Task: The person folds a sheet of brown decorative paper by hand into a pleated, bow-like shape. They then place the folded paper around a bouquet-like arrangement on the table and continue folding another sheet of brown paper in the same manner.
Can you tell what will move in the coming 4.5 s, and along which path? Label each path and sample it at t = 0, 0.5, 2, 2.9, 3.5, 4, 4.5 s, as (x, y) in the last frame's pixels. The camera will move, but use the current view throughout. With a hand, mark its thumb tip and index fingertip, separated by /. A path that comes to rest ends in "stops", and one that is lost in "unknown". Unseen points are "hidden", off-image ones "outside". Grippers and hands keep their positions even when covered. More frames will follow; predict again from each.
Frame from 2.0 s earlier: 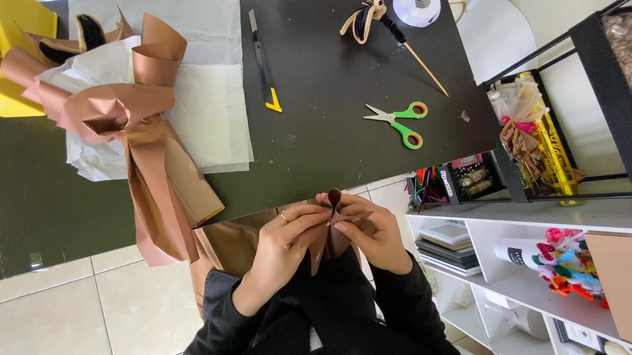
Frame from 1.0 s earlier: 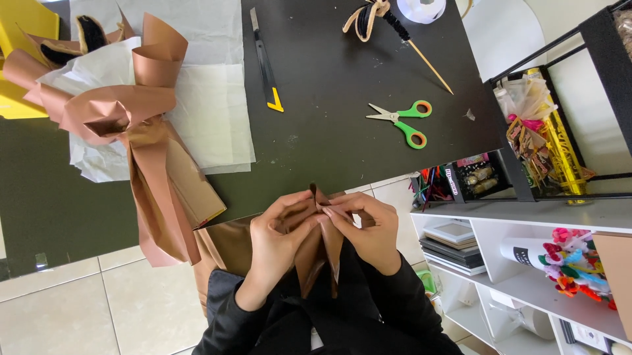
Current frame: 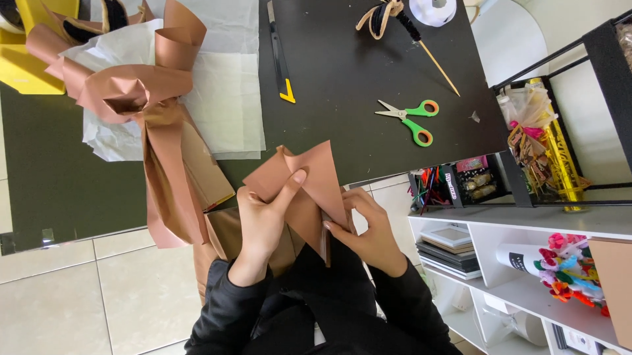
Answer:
pleated brown paper sheet: (306, 195) (303, 189) (318, 173) (313, 182) (313, 172) (319, 176) (315, 167)
left hand: (305, 174)/(300, 167) (282, 161)/(284, 161) (293, 132)/(299, 141) (295, 138)/(296, 139) (292, 123)/(294, 127) (300, 123)/(301, 126) (292, 126)/(295, 130)
right hand: (325, 222)/(339, 215) (367, 232)/(361, 231) (359, 218)/(388, 193) (362, 229)/(357, 214) (381, 219)/(379, 208) (382, 221)/(383, 226) (363, 218)/(350, 216)

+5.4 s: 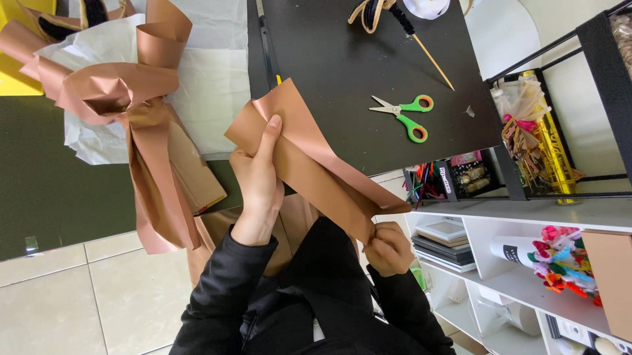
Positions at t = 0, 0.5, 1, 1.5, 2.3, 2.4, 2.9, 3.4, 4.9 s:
pleated brown paper sheet: (304, 162) (299, 162) (305, 175) (322, 227) (317, 230) (315, 230) (316, 217) (308, 219) (301, 197)
left hand: (276, 122)/(276, 125) (270, 117)/(270, 121) (287, 142)/(287, 138) (317, 217)/(307, 211) (309, 210)/(309, 203) (309, 212)/(307, 207) (309, 197)/(301, 183) (305, 208)/(285, 175) (299, 182)/(290, 174)
right hand: (366, 230)/(370, 242) (402, 218)/(406, 215) (383, 220)/(384, 224) (326, 220)/(338, 216) (328, 210)/(336, 210) (328, 209)/(334, 207) (317, 198)/(316, 190) (309, 197)/(313, 188) (291, 198)/(294, 169)

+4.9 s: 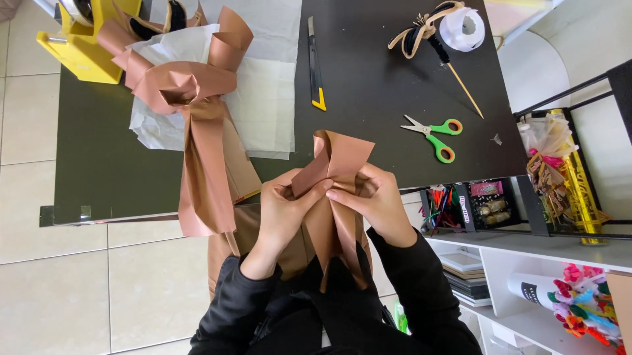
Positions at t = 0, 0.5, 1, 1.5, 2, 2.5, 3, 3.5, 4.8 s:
pleated brown paper sheet: (333, 197) (334, 205) (332, 200) (331, 204) (332, 212) (333, 203) (337, 203) (337, 206) (336, 200)
left hand: (332, 184)/(324, 176) (326, 188)/(312, 177) (333, 193)/(320, 185) (330, 191)/(318, 181) (333, 188)/(326, 176) (335, 192)/(321, 178) (334, 201)/(328, 198) (330, 196)/(327, 199) (326, 192)/(324, 195)
right hand: (324, 196)/(331, 170) (340, 193)/(345, 176) (337, 194)/(339, 176) (337, 195)/(338, 178) (339, 187)/(351, 179) (344, 189)/(346, 185) (342, 200)/(351, 199) (339, 200)/(350, 205) (335, 194)/(342, 190)

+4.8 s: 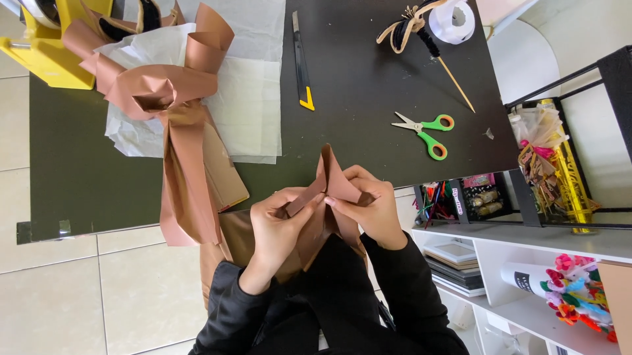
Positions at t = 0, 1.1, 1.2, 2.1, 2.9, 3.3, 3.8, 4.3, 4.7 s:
pleated brown paper sheet: (328, 207) (327, 217) (326, 217) (332, 226) (327, 250) (331, 241) (328, 245) (329, 264) (331, 252)
left hand: (318, 199)/(316, 203) (316, 202)/(311, 197) (312, 202)/(307, 179) (331, 212)/(322, 192) (323, 236)/(301, 201) (333, 227)/(310, 197) (322, 237)/(308, 206) (336, 254)/(320, 217) (329, 242)/(324, 225)
right hand: (327, 201)/(335, 196) (324, 200)/(327, 197) (325, 199)/(337, 187) (360, 230)/(393, 158) (343, 247)/(356, 238) (347, 224)/(352, 229) (376, 186)/(368, 182) (352, 246)/(347, 253) (375, 178)/(381, 187)

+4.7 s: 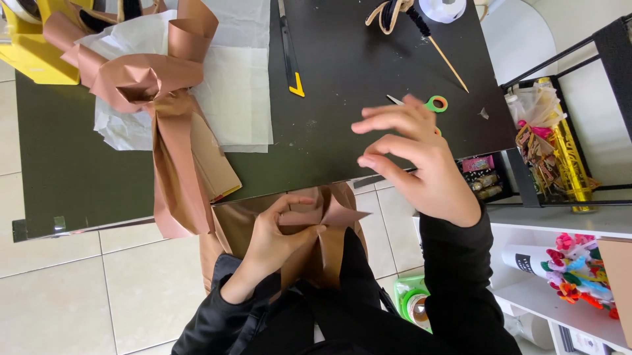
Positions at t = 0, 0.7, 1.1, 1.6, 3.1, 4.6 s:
pleated brown paper sheet: (324, 237) (323, 223) (314, 219) (318, 222) (367, 176) (353, 198)
bouquet wrapped in brown and white paper: (147, 89) (147, 89) (147, 89) (147, 89) (147, 89) (173, 62)
left hand: (321, 227)/(316, 210) (320, 216)/(316, 202) (299, 208)/(292, 192) (303, 205)/(294, 188) (307, 228)/(289, 225) (205, 94)/(160, 78)
right hand: (362, 157)/(368, 166) (319, 220)/(322, 213) (314, 209)/(314, 186) (306, 199)/(308, 180) (391, 142)/(392, 128) (326, 166)/(328, 155)

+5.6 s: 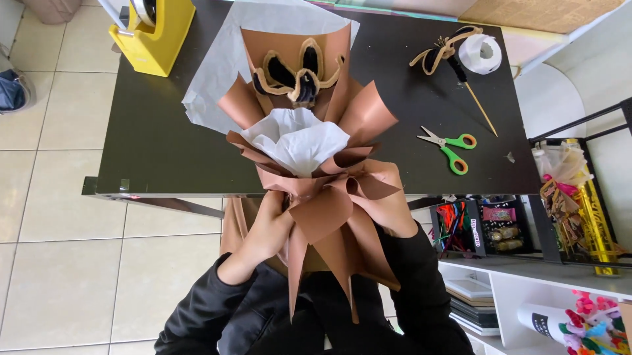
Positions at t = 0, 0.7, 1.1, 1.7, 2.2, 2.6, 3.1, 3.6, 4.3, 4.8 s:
pleated brown paper sheet: (351, 219) (337, 225) (330, 227) (340, 218) (344, 215) (340, 216) (334, 225) (330, 217) (327, 218) (328, 212)
bouquet wrapped in brown and white paper: (299, 153) (303, 153) (300, 152) (307, 155) (308, 153) (304, 147) (298, 143) (298, 147) (297, 151) (288, 140)
left hand: (310, 197)/(308, 207) (299, 202)/(301, 195) (301, 202)/(302, 195) (295, 210)/(302, 204) (298, 217)/(297, 205) (298, 216)/(297, 189) (308, 192)/(313, 173) (280, 191)/(285, 177) (267, 204)/(272, 190) (264, 203)/(269, 188)
right hand: (341, 180)/(341, 182) (332, 218)/(334, 204) (328, 204)/(337, 198) (343, 195)/(348, 180) (333, 176)/(326, 168) (328, 180)/(323, 175) (331, 183)/(327, 177) (325, 184)/(320, 175) (328, 184)/(324, 165) (322, 184)/(320, 158)

